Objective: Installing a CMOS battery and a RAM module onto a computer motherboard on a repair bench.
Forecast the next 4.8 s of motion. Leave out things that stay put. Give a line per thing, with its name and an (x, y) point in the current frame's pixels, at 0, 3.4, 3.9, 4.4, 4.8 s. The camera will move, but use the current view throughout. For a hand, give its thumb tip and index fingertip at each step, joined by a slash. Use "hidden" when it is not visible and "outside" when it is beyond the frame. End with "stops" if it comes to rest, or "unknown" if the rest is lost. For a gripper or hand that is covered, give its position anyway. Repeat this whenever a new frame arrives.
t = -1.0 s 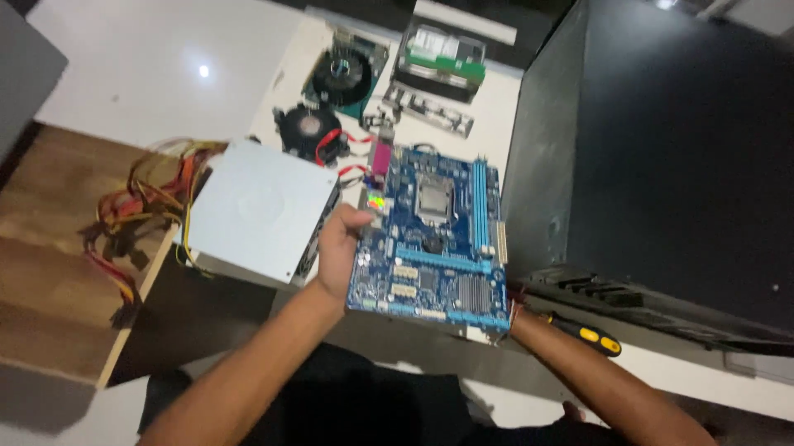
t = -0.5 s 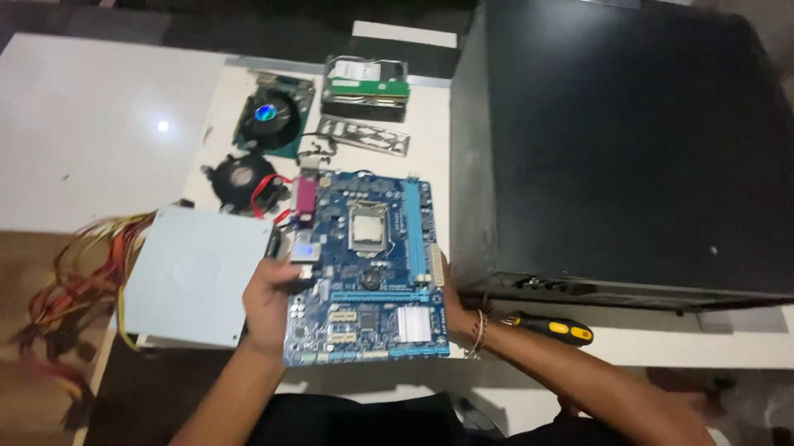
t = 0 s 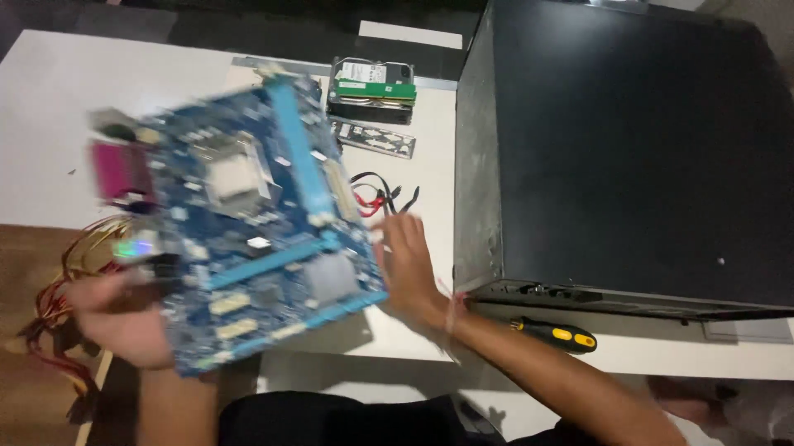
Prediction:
blue motherboard: (242, 223) hidden hidden (176, 258) (163, 267)
round black CPU cooler fan: hidden (381, 186) (309, 198) (311, 214) (311, 214)
red SATA cable: (368, 202) (368, 202) (368, 202) (329, 220) (362, 241)
right hand: (365, 252)/(371, 231) (357, 202)/(380, 148) (287, 224)/(292, 172) (325, 237)/(326, 232) (307, 253)/(294, 248)

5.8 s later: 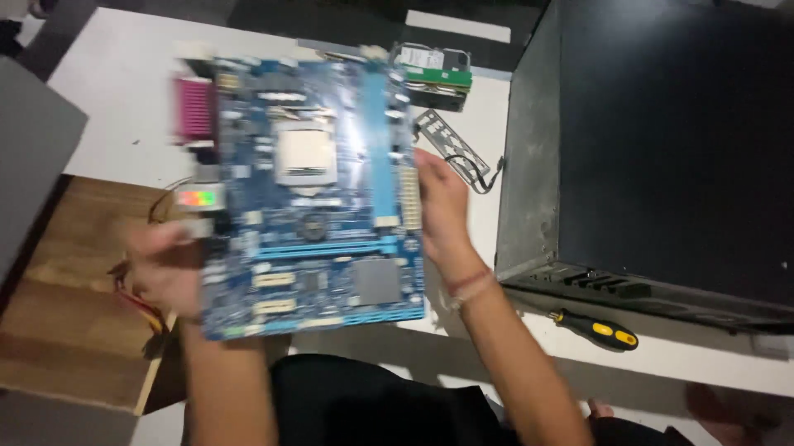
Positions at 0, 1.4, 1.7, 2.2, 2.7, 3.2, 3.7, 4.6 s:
blue motherboard: (310, 196) (319, 213) (323, 212) (325, 210) (337, 205) (330, 203) stops
silver coin cell battery: hidden (458, 144) (453, 148) (449, 156) (444, 168) (440, 182) (443, 190) (440, 181)
left hand: (148, 245)/(178, 206) (212, 249)/(237, 191) (220, 247)/(239, 193) (221, 244)/(225, 203) (234, 237)/(230, 214) (234, 234)/(227, 225) (245, 241)/(251, 208) (240, 240)/(245, 214)
right hand: (411, 162)/(403, 157) (463, 161)/(458, 138) (458, 166)/(459, 142) (449, 169)/(463, 139) (435, 180)/(467, 151) (421, 194)/(461, 166) (421, 198)/(466, 176) (426, 195)/(462, 175)

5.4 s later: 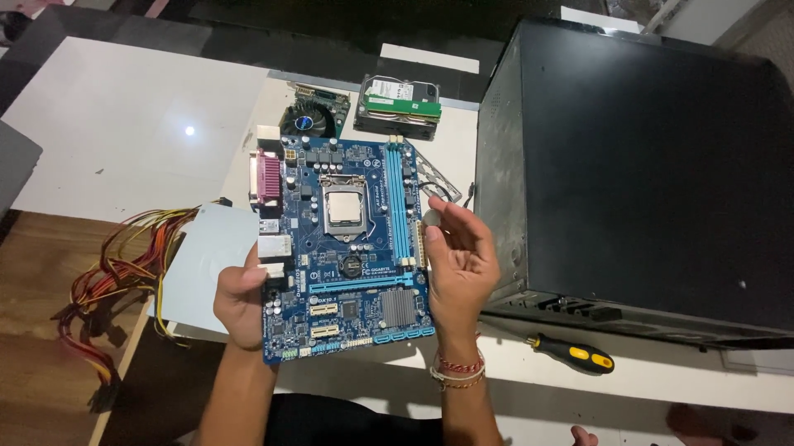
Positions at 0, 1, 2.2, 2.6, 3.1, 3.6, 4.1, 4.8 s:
blue motherboard: (344, 248) (337, 254) (334, 252) (336, 256) (334, 255) (363, 257) stops
silver coin cell battery: (432, 218) (434, 222) (383, 257) (372, 256) (374, 260) (379, 265) (387, 259) (378, 264)
left hand: (256, 280)/(257, 265) (247, 283)/(250, 272) (246, 285)/(247, 287) (250, 278)/(276, 257) (248, 276)/(277, 260) (288, 286)/(305, 252) (301, 285)/(322, 225) (297, 280)/(331, 220)
right hand: (424, 232)/(449, 205) (426, 235)/(445, 209) (376, 272)/(374, 246) (371, 276)/(365, 244) (378, 275)/(366, 246) (385, 278)/(371, 246) (391, 272)/(387, 236) (379, 275)/(374, 256)

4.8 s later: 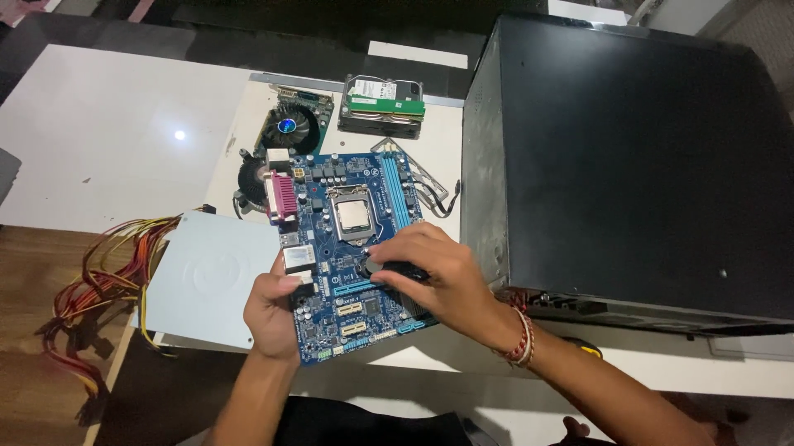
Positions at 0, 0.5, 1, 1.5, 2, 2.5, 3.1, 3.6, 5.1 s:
right hand: (376, 275)/(369, 257) (374, 276)/(369, 269) (376, 275)/(368, 270) (384, 276)/(369, 269) (384, 282)/(368, 276) (376, 290)/(365, 267) (381, 282)/(361, 257) (380, 285)/(367, 250) (384, 283)/(376, 268)

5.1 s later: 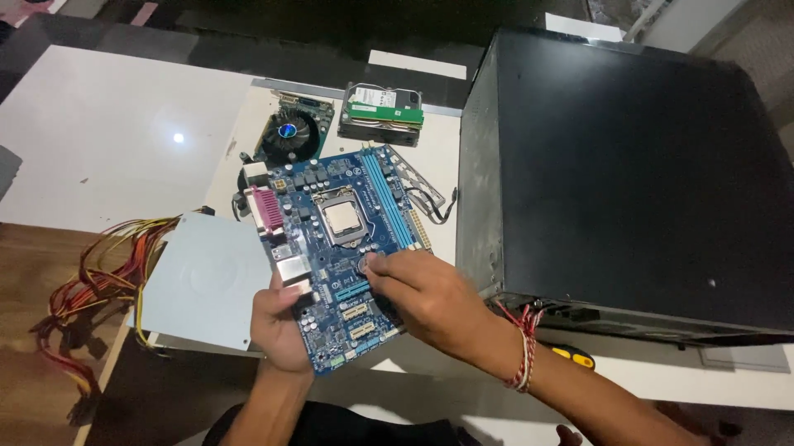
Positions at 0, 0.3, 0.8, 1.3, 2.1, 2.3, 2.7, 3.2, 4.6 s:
left hand: (293, 288)/(313, 227) (293, 287)/(318, 222) (290, 286)/(312, 229) (285, 282)/(320, 225) (308, 285)/(333, 232) (309, 283)/(336, 230) (307, 281)/(340, 236) (307, 282)/(339, 237) (297, 278)/(330, 265)
right hand: (379, 289)/(372, 274) (379, 290)/(372, 270) (381, 289)/(364, 263) (372, 287)/(366, 253) (384, 287)/(373, 265) (385, 287)/(374, 265) (388, 288)/(378, 266) (391, 290)/(378, 264) (396, 289)/(378, 266)

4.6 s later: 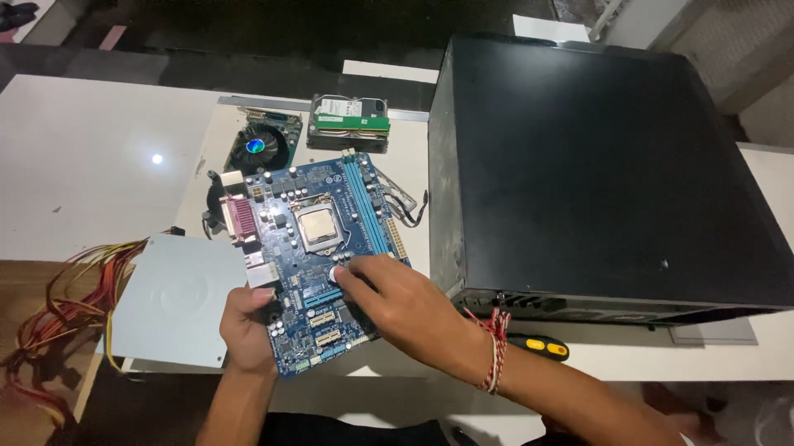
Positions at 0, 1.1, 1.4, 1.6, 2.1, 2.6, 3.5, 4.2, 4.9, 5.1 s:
left hand: (265, 290)/(298, 275) (293, 281)/(300, 242) (300, 281)/(302, 247) (301, 283)/(304, 250) (295, 283)/(306, 249) (278, 281)/(303, 251) (287, 292)/(300, 251) (305, 317)/(303, 242) (302, 316)/(310, 247) (302, 303)/(310, 246)
right hand: (363, 293)/(340, 272) (346, 297)/(340, 274) (349, 295)/(341, 275) (348, 295)/(342, 276) (341, 305)/(334, 287) (341, 312)/(335, 289) (340, 312)/(333, 280) (349, 304)/(333, 278) stops

